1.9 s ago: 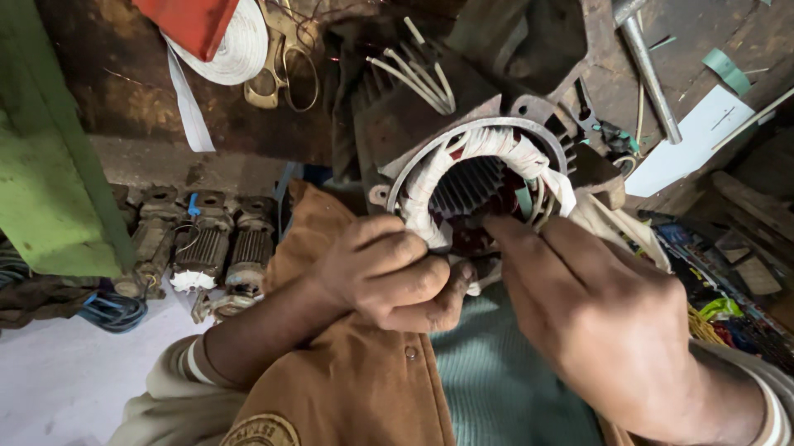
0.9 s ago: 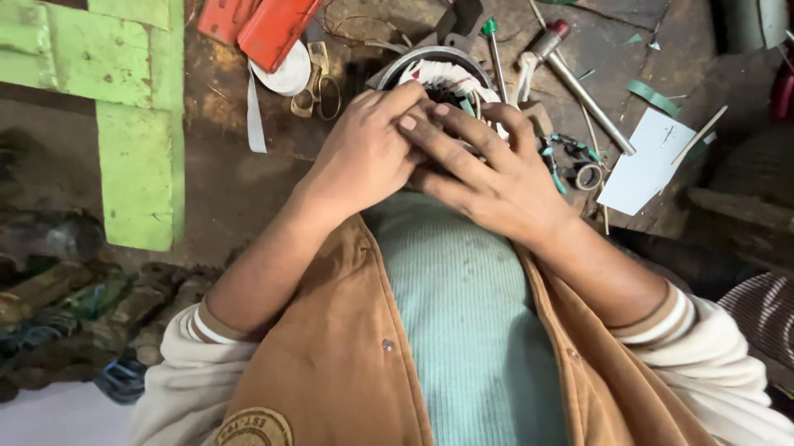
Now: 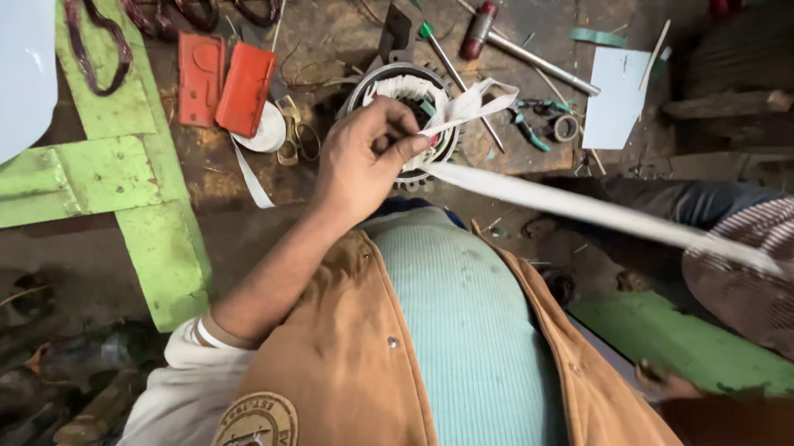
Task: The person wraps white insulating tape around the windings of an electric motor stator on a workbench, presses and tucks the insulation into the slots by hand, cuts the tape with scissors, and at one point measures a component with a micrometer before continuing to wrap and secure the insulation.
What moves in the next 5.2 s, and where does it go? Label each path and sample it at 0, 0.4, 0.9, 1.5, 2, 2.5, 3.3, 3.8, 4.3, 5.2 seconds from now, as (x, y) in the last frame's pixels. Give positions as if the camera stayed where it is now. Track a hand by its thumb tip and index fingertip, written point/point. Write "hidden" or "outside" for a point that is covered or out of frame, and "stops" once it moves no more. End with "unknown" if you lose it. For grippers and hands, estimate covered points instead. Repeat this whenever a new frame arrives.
white insulating tape strip: (546, 201) (467, 114) (465, 104) (551, 173) (505, 173) (472, 174) (489, 190) (423, 171) (429, 171) (431, 189)
red-tipped mallet with steel handle: (521, 55) (521, 55) (521, 55) (521, 55) (521, 55) (521, 55) (511, 34) (577, 4) (568, 138) (524, 9)
left hand: (423, 141)/(405, 130) (432, 166)/(423, 143) (408, 137)/(403, 120) (422, 143)/(419, 115) (418, 167)/(411, 138) (433, 154)/(415, 142) (391, 191)/(410, 199) (393, 170)/(413, 186) (400, 169)/(418, 178) (405, 184)/(422, 194)
right hand: (679, 254)/(680, 233) (508, 123)/(496, 139) (469, 143)/(483, 130) (655, 215)/(656, 208) (535, 195)/(513, 195) (499, 220)/(501, 229) (529, 44)/(528, 41) (615, 56)/(592, 12) (542, 134)/(522, 125) (514, 85)/(494, 52)

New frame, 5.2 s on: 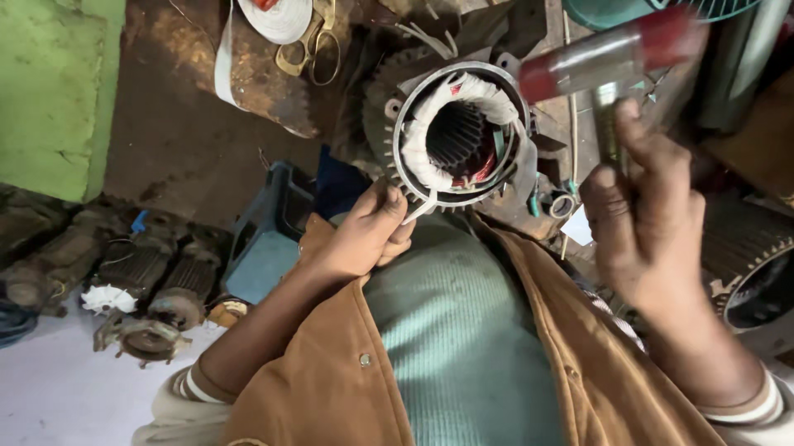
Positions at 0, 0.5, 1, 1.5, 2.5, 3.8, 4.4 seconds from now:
white insulating tape strip: (421, 209) (418, 208) (412, 183) (403, 179) (394, 173) (423, 216) (421, 274)
red-tipped mallet with steel handle: (608, 93) (622, 66) (559, 76) (588, 123) stops
left hand: (400, 190)/(408, 206) (396, 187)/(410, 204) (390, 164)/(393, 189) (400, 144)/(396, 163) (387, 143)/(385, 164) (408, 265)/(407, 252) (396, 259)/(410, 241)
right hand: (576, 181)/(582, 136) (615, 133)/(630, 93) (594, 18)/outside (569, 36)/(571, 17) (564, 181)/(578, 155) (446, 233)/(432, 216) (424, 327)/(405, 309)

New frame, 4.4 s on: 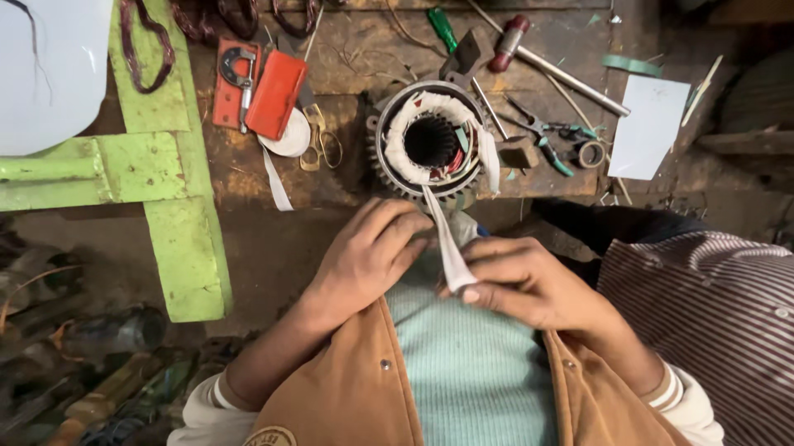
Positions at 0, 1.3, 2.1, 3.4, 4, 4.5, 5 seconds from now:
electric motor stator: (428, 139) (428, 139) (434, 131) (429, 128) (434, 124) stops
white insulating tape strip: (449, 248) (480, 213) (481, 202) (484, 208) (476, 184) (464, 184) (464, 187)
thin red wire threading needle: hidden hidden hidden hidden (547, 133) (471, 140) (468, 148)
left hand: (424, 245)/(424, 225) (423, 215)/(435, 199) (445, 183)/(445, 166) (440, 178)/(468, 134) (443, 174)/(476, 132) (446, 178)/(452, 171) (463, 180)/(464, 177)
right hand: (471, 290)/(451, 283) (460, 211)/(480, 190) (510, 227)/(512, 218) (586, 247)/(594, 216) (590, 121)/(587, 111) (492, 131)/(500, 123) (479, 125)/(465, 101)

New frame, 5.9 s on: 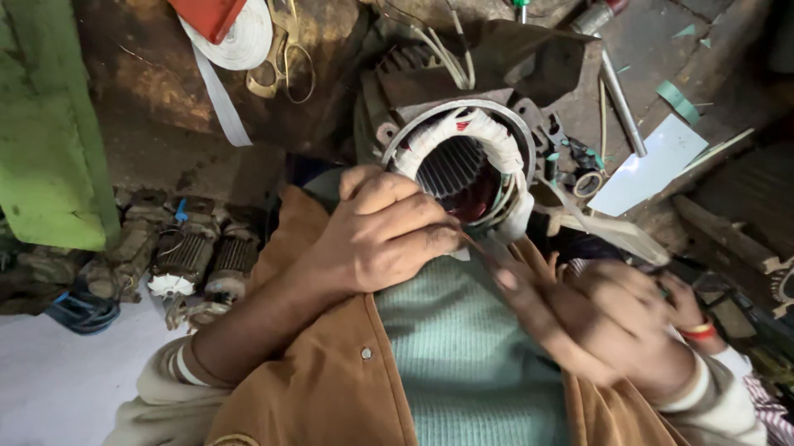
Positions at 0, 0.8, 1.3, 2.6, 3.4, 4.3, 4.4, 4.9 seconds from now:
electric motor stator: (457, 161) (455, 164) (453, 166) (453, 168) (465, 165) (472, 163) (474, 167) (450, 184)
white insulating tape strip: (462, 251) (462, 254) (461, 257) (479, 233) (484, 234) (494, 210) (480, 293) (473, 276)
thin red wire threading needle: (471, 238) (485, 183) (483, 188) hidden hidden hidden hidden hidden
left hand: (454, 245)/(454, 240) (446, 232)/(441, 251) (447, 237)/(419, 255) (449, 214)/(468, 209) (468, 194)/(495, 185) (482, 203)/(505, 183) (496, 216)/(485, 198) (513, 235)/(497, 218)
right hand: (514, 275)/(500, 269) (529, 202)/(522, 178) (527, 207)/(512, 183) (478, 250)/(506, 233) (479, 321)/(479, 325) (499, 263)/(522, 235) (487, 360)/(495, 324) (483, 303)/(505, 283)

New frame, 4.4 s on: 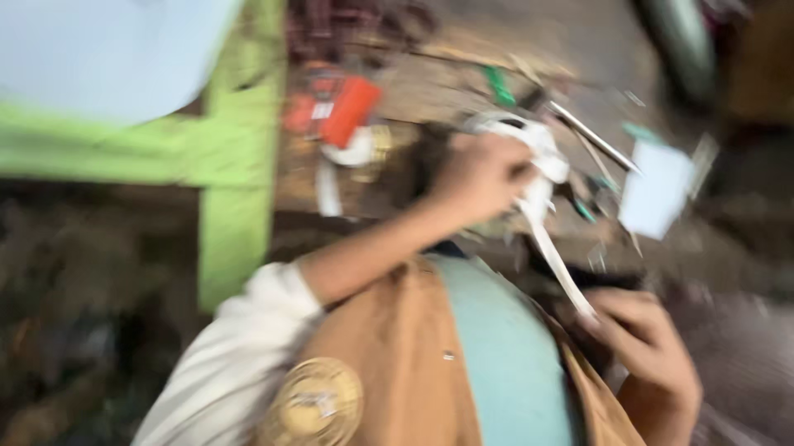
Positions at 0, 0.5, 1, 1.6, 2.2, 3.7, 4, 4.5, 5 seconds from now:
electric motor stator: (511, 151) (503, 161) (503, 161) (489, 154) (500, 160) (494, 165) (501, 162) stops
white insulating tape strip: (552, 254) (544, 260) (518, 184) (503, 198) (520, 208) (504, 261) (526, 263) (545, 241) (495, 215)
left hand: (536, 172)/(525, 168) (550, 171)/(538, 178) (502, 214)/(512, 174) (495, 207)/(497, 191) (515, 198)/(500, 183) (510, 203)/(502, 180) (517, 202)/(514, 180) (469, 221)/(481, 240) (452, 195)/(476, 218)
right hand: (589, 335)/(582, 302) (569, 315)/(580, 290) (518, 205)/(551, 208) (528, 105)/(575, 65) (510, 228)/(522, 225) (420, 332)/(430, 329) (471, 353)/(464, 344) (619, 197)/(601, 187) (632, 104)/(623, 81)

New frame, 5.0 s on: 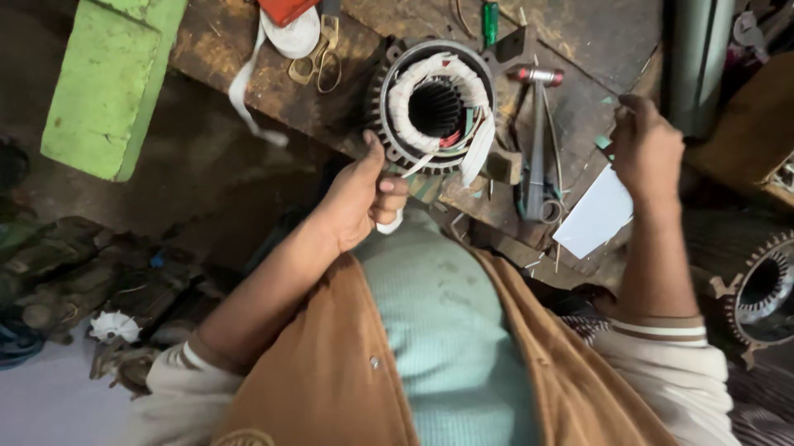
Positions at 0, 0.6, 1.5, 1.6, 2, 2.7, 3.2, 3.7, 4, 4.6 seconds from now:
electric motor stator: (434, 107) (434, 107) (434, 107) (434, 107) (434, 107) (434, 107) (434, 106) (441, 90) (440, 97) (429, 101)
white insulating tape strip: (412, 171) (423, 184) (442, 213) (443, 216) (445, 220) (417, 187) (386, 158) (383, 125) (380, 141) (380, 141)
red-tipped mallet with steel handle: (537, 130) (576, 88) (597, 38) (497, 132) (479, 123) (563, 109) (571, 134) stops
left hand: (373, 129)/(391, 167) (380, 144)/(397, 173) (400, 170)/(400, 190) (401, 169)/(401, 192) (399, 170)/(404, 194) (385, 149)/(398, 168) (369, 118)/(361, 104) (386, 58)/(386, 52) outside outside
right hand: (603, 103)/(605, 73) (576, 98)/(587, 60) (590, 113)/(579, 69) (576, 161)/(546, 119) (530, 162)/(497, 122) (572, 124)/(579, 86) (515, 37)/(512, 25) (535, 94)/(545, 67) (533, 97)/(545, 72) (520, 106)/(560, 70)

